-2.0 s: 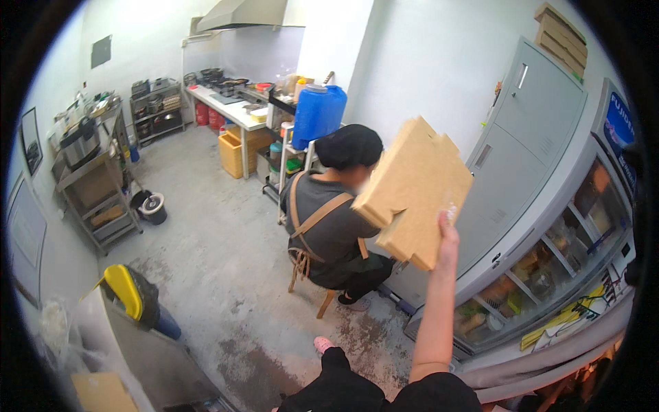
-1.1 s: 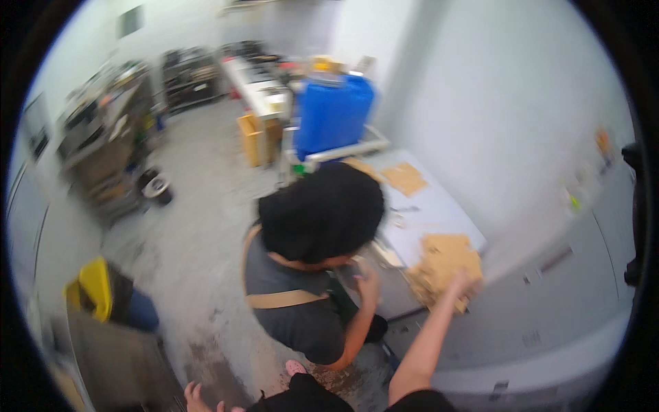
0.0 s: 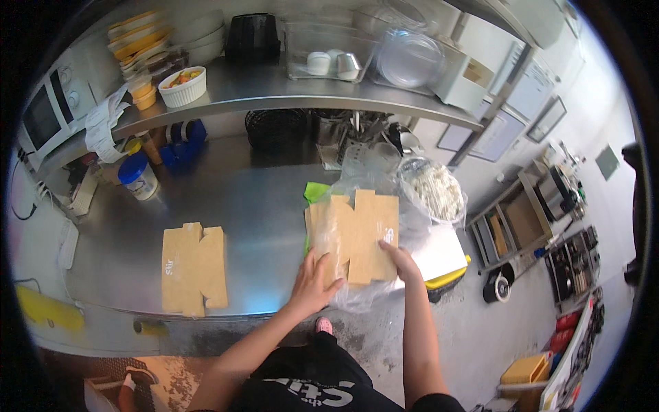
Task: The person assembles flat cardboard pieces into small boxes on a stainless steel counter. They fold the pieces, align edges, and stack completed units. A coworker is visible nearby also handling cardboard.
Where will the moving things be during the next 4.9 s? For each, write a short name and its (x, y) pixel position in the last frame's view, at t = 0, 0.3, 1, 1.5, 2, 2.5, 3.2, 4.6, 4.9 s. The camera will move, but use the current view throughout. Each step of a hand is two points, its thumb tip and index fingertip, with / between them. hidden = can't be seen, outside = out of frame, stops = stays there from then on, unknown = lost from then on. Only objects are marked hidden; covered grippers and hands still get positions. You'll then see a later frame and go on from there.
clear plastic bag: (352, 245) (365, 226) (342, 241) (320, 234) (309, 233) (319, 230) (296, 214) stops
stack of flat cardboard boxes: (355, 239) (353, 234) (325, 244) (314, 240) (315, 242) (337, 251) (371, 251) (238, 263) (237, 262)
thin stack of flat cardboard boxes: (360, 235) (355, 233) (331, 242) (321, 238) (317, 231) (312, 227) (302, 231) (334, 235) (328, 226)
left hand: (340, 281)/(326, 252) (327, 268)/(309, 246) (333, 303)/(341, 264) (308, 287)/(320, 258) (309, 277)/(307, 247) (292, 288)/(294, 248) (298, 281)/(282, 244) (255, 292)/(243, 263) (256, 291)/(245, 263)
right hand: (383, 239)/(378, 248) (392, 243)/(368, 243) (341, 287)/(340, 286) (352, 271)/(352, 273) (325, 271)/(320, 276) (380, 254)/(377, 261) (440, 261)/(437, 248) (355, 243)/(365, 246) (347, 227)/(357, 228)

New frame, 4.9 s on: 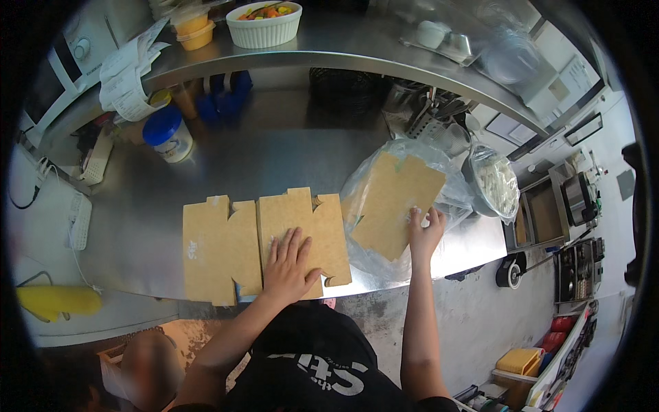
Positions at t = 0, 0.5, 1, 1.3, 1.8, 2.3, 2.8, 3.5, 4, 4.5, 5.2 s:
stack of flat cardboard boxes: (304, 243) (304, 243) (304, 243) (304, 243) (304, 243) (304, 243) (304, 243) (303, 241) (305, 248) (321, 249) (341, 229)
thin stack of flat cardboard boxes: (396, 204) (441, 223) (317, 239) (334, 247) (314, 234) (310, 240) (308, 242) hidden hidden hidden hidden
left hand: (318, 270)/(306, 238) (306, 263)/(298, 238) (239, 267)/(231, 252) (271, 247)/(259, 220) (312, 275)/(310, 264) (219, 254)/(189, 244) (214, 256)/(187, 241) (219, 238)/(191, 222) (314, 222)/(306, 192) (318, 220)/(317, 200) (319, 222)/(302, 182)
right hand: (417, 208)/(424, 209) (478, 225)/(478, 216) (347, 228)/(354, 213) (357, 222)/(346, 200) (335, 244)/(349, 216) (322, 246)/(343, 218) (316, 248)/(333, 223) (286, 258)/(301, 233) (325, 300)/(325, 290) (334, 291)/(345, 283) (356, 268)/(381, 261)

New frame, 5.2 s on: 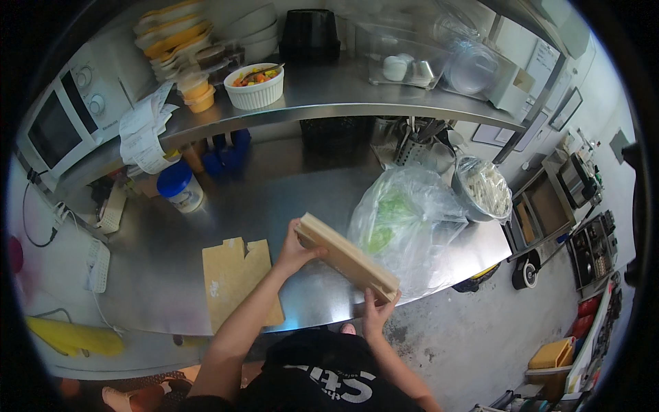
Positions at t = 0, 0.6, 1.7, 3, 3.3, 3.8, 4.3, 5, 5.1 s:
stack of flat cardboard boxes: (347, 257) (316, 279) (311, 279) hidden hidden hidden hidden hidden hidden
left hand: (326, 255)/(306, 220) (315, 261)/(312, 233) (234, 284)/(206, 257) outside/(426, 403) (410, 408)/(418, 398) outside outside outside outside
right hand: (366, 291)/(388, 281) (318, 320)/(324, 325) (289, 314)/(284, 289) unknown

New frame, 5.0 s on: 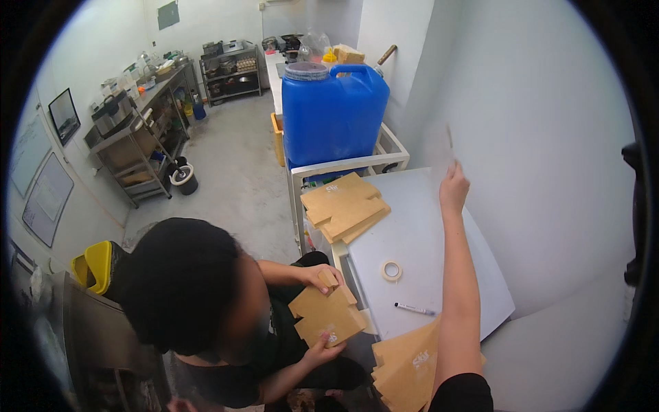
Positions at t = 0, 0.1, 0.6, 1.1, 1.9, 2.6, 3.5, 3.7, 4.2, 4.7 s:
single flat cardboard box: (443, 146) (440, 72) (23, 267) hidden outside outside (78, 400) hidden (77, 399) hidden
small pile of flat cardboard boxes: (345, 207) (345, 207) (345, 207) (345, 202) (416, 41) (60, 328) (71, 338) (73, 333) (77, 344) (82, 347)
left hand: (191, 382)/(181, 374) (139, 391)/(131, 380) unknown
right hand: (451, 167)/(449, 157) (454, 138)/(454, 115) (319, 153)/(332, 135) (344, 217)/(344, 221) (440, 108)/(423, 109) (60, 323)/(59, 318) (62, 325)/(65, 321) (64, 324)/(67, 317) (67, 336)/(71, 330) (77, 339)/(71, 326)

